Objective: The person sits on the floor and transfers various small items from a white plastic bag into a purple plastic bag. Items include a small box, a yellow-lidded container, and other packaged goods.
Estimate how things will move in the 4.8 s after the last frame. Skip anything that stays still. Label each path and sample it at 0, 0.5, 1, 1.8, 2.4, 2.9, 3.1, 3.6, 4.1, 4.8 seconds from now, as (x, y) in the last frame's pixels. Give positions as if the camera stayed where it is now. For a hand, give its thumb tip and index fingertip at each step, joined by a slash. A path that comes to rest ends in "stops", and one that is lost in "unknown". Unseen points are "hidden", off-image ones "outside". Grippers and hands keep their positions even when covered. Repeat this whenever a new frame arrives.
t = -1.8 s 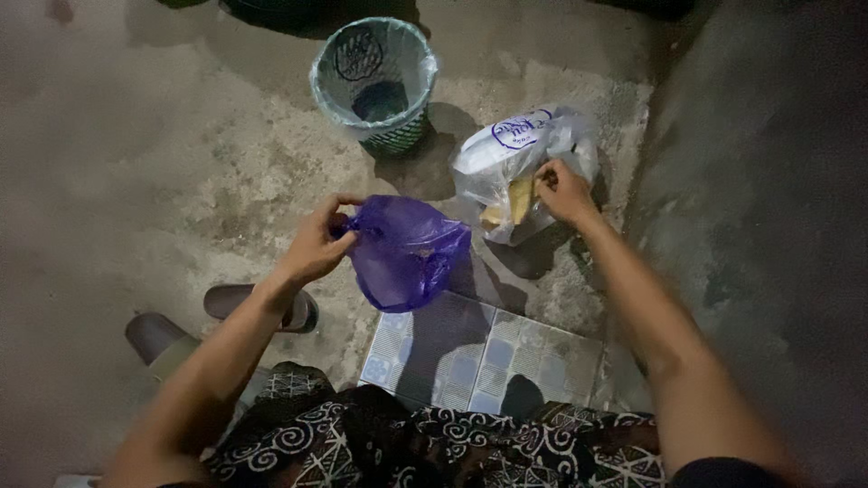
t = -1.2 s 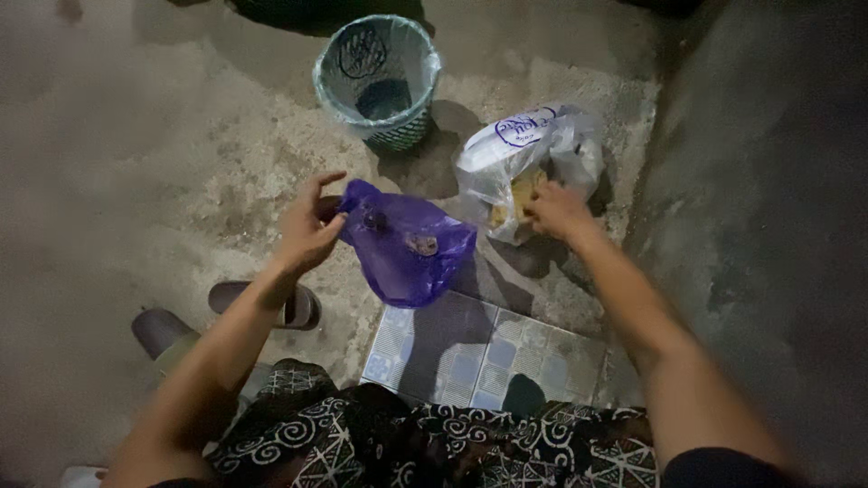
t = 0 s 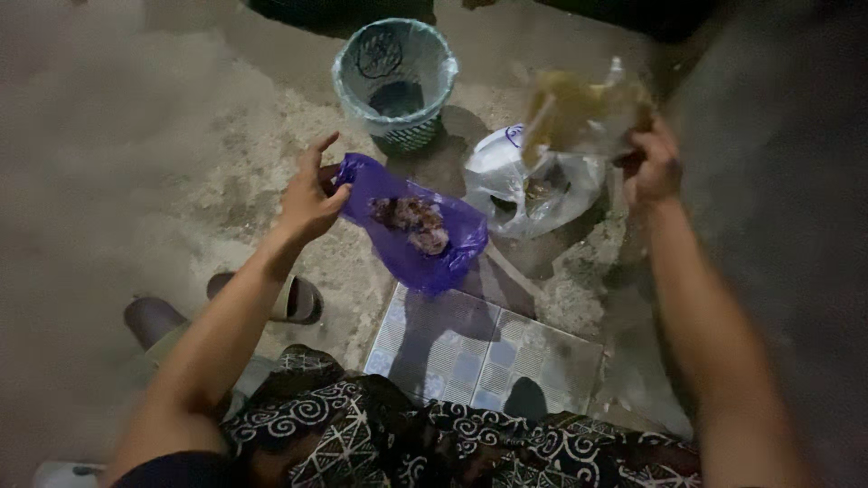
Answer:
purple plastic bag: (416, 228) (422, 248) (405, 238) (412, 239) (421, 237) (422, 233) (418, 237) (421, 234) (417, 236) (406, 229)
white plastic bag with blue logo: (533, 179) (533, 179) (533, 179) (543, 166) stops
brown paper food wrapper: (583, 117) (412, 211) (407, 227) stops
white paper sheet: hidden hidden hidden hidden (592, 161) (569, 154) (581, 153) (587, 161) (504, 129) (397, 216)
left hand: (343, 189)/(331, 137) (343, 193)/(332, 138) (355, 195)/(342, 138) (366, 184)/(357, 147) (384, 195)/(383, 161) (379, 197)/(377, 153) (374, 197)/(370, 154) (372, 186)/(365, 143) (355, 182)/(355, 151) (341, 188)/(331, 140)
right hand: (641, 132)/(632, 111) (461, 193)/(462, 194) (432, 224)/(437, 203) (498, 226)/(487, 199) (565, 192)/(579, 168) (560, 177)/(562, 168) (595, 163)/(598, 161) (629, 157)/(631, 153) (554, 114)/(560, 106) (443, 200)/(438, 190)

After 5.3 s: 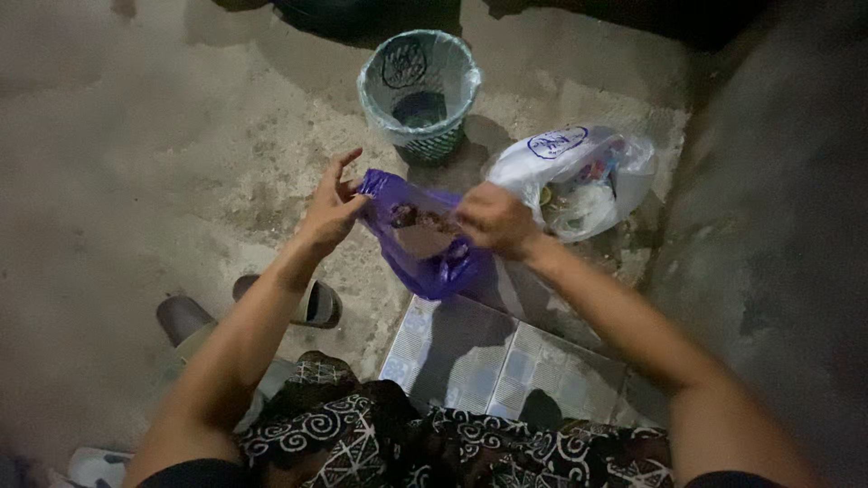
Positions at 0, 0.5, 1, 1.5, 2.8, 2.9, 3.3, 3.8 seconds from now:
purple plastic bag: (426, 237) (433, 244) (434, 254) (426, 260) (426, 260) (426, 260) (436, 256) (422, 257)
white plastic bag with blue logo: (572, 182) (572, 182) (567, 186) (571, 184) (574, 214) (566, 215) (560, 221) (566, 216)
white paper sheet: (423, 217) (417, 212) (415, 242) stops
white foam food box: (532, 161) (532, 161) (532, 161) (532, 161) (532, 161) (532, 161) (550, 175) (547, 173)
left hand: (365, 202)/(360, 153) (384, 204)/(378, 150) (398, 215)/(388, 173) (526, 265)/(551, 229) (517, 225)/(532, 183) (513, 230)/(529, 186) (427, 268)/(404, 228) (371, 281)/(360, 263)
right hand: (466, 220)/(459, 209) (437, 226)/(433, 220) (595, 170)/(605, 160) (630, 184)/(630, 173) (566, 220)/(574, 210) (563, 215)/(572, 207) (554, 222)/(568, 209) (554, 221)/(573, 184)

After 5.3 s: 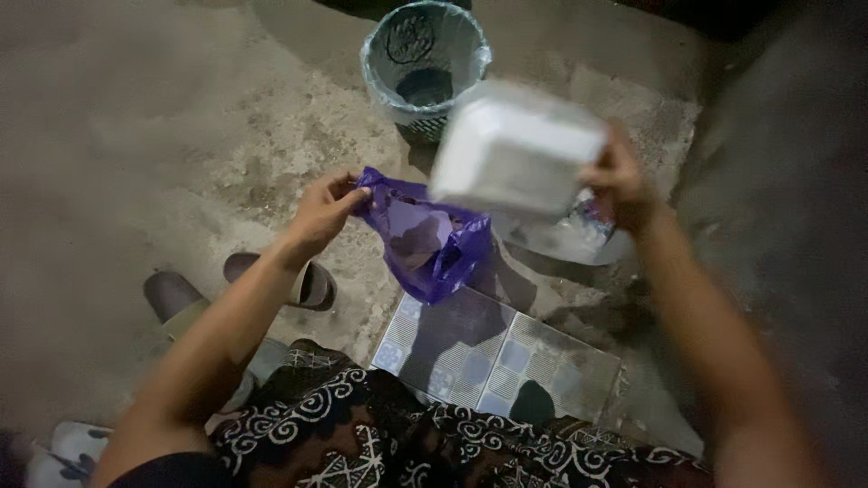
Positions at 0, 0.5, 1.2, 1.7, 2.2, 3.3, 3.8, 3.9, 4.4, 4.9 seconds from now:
white plastic bag with blue logo: (570, 224) (570, 224) (570, 224) (575, 207) stops
white foam food box: (518, 153) (409, 226) (417, 217) stops
small yellow-lidded cup: (538, 194) (538, 194) (538, 194) (538, 194) (538, 194) (533, 216) (525, 227) (492, 241) (380, 217) (380, 217)
left hand: (368, 189)/(375, 185) (373, 190)/(378, 183) (373, 188)/(374, 182) (382, 190)/(381, 178) (377, 190)/(375, 177) (370, 202)/(365, 182) (364, 192)/(369, 181) (363, 196)/(370, 184) (355, 205)/(357, 179) (362, 189)/(349, 187)
right hand: (590, 171)/(582, 130) (419, 252)/(420, 207) (530, 212)/(532, 208) (567, 287)/(556, 281) (553, 223)/(550, 204) (536, 216)/(538, 207) (528, 218)/(521, 210) (508, 231)/(499, 221) (426, 203)/(419, 185) (579, 224)/(566, 218)

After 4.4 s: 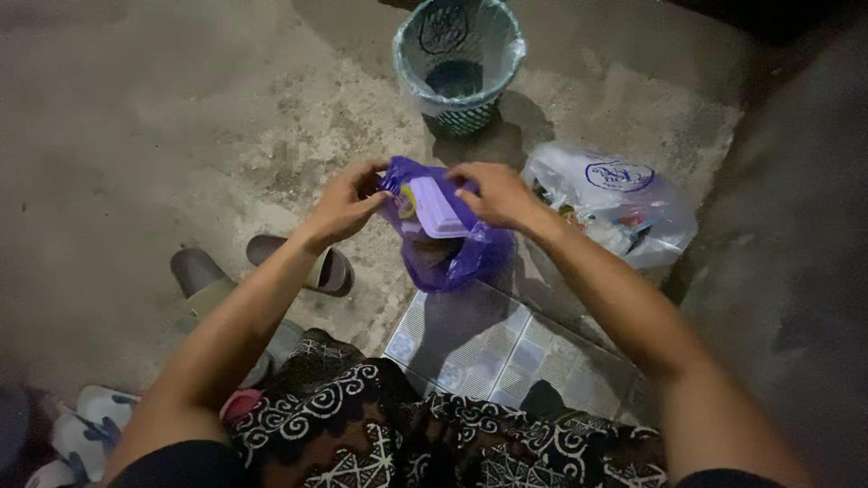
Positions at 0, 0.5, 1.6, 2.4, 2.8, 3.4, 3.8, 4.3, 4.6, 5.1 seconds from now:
purple plastic bag: (449, 230) (442, 230) (441, 232) (456, 234) (449, 234) (447, 238) (449, 231) (452, 218) (460, 204) (471, 213)
pink and blue packet: (632, 220) hidden (606, 214) (612, 221) (598, 219) (432, 226) (430, 231) (489, 249) stops
left hand: (387, 195)/(391, 169) (395, 180)/(382, 177) (537, 247)/(562, 210) (447, 228)/(466, 170) (405, 214)/(405, 158) (403, 206)/(406, 159) (395, 197)/(403, 151) (398, 181)/(402, 133) (397, 157)/(394, 111) (402, 166)/(403, 124)
right hand: (458, 197)/(451, 178) (609, 227)/(595, 220) (618, 226)/(619, 227) (633, 213)/(616, 209) (617, 194)/(595, 186) (437, 218)/(432, 198) (466, 248)/(460, 235) (523, 239)/(526, 231) (546, 216)/(542, 201) (569, 211)/(566, 194)

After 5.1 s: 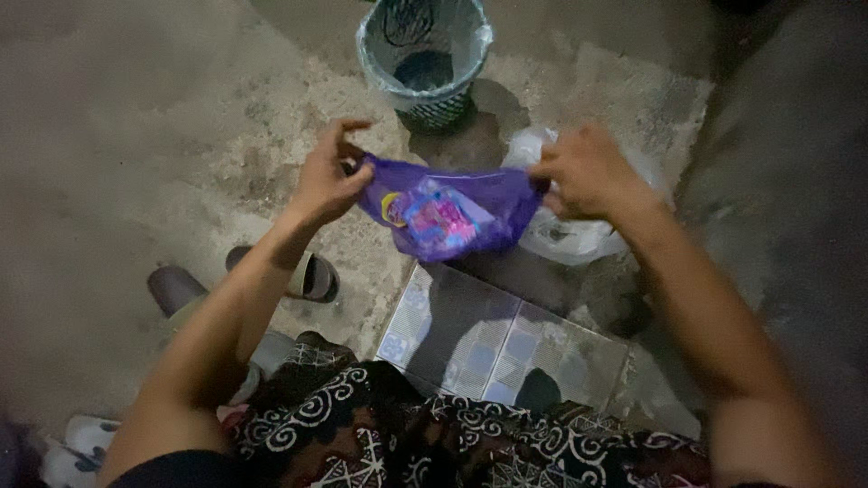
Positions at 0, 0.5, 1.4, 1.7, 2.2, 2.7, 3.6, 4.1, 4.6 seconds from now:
purple plastic bag: (445, 210) (449, 236) (447, 251) stops
clear plastic wrapper with food scraps: (556, 216) (556, 216) (556, 216) (556, 216) (556, 216) (556, 216) (557, 221) (595, 221) (450, 252)
left hand: (369, 168)/(365, 124) (391, 198)/(385, 151) (397, 190)/(395, 150) (460, 190)/(464, 150) (543, 236)/(551, 204) (528, 229)/(535, 209) (515, 216)/(524, 185) (501, 191)/(512, 165) (405, 226)/(418, 173)
right hand: (544, 199)/(540, 183) (536, 241)/(524, 239) (618, 180)/(602, 130) (593, 207)/(569, 204) (611, 197)/(586, 171) (618, 216)/(611, 183) (586, 226)/(564, 211) (626, 186)/(609, 193) (480, 230)/(464, 230)

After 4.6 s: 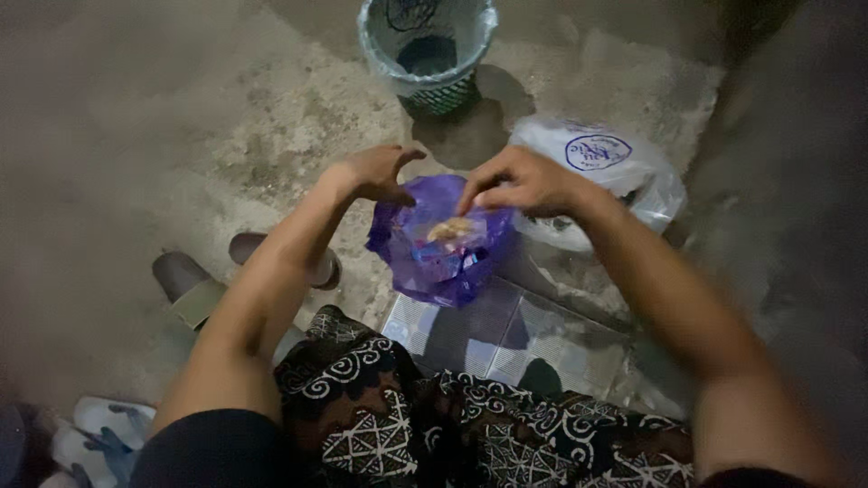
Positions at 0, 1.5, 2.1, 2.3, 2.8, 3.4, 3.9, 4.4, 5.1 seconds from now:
white plastic bag with blue logo: (595, 182) (595, 177) (591, 179) (590, 176) (584, 178) stops
clear plastic wrapper with food scraps: (450, 228) hidden hidden hidden hidden hidden hidden hidden (390, 251)
dark green leaf wrapper: (564, 170) (564, 170) (564, 170) (553, 170) (533, 172) (529, 173) (520, 176) (524, 170) (540, 180)
left hand: (407, 206)/(420, 153) (529, 227)/(556, 196) (514, 211)/(522, 173) (511, 210)/(521, 170) (504, 213)/(512, 174) (499, 213)/(508, 174) (497, 213)/(502, 176) (496, 215)/(506, 182) (414, 220)/(416, 180)
right hand: (481, 207)/(465, 208) (608, 175)/(582, 135) (571, 213)/(556, 203) (548, 204)/(538, 194) (516, 201)/(517, 192) (509, 186)/(516, 172) (513, 198)/(517, 186) (521, 208)/(515, 199) (545, 209)/(549, 182)

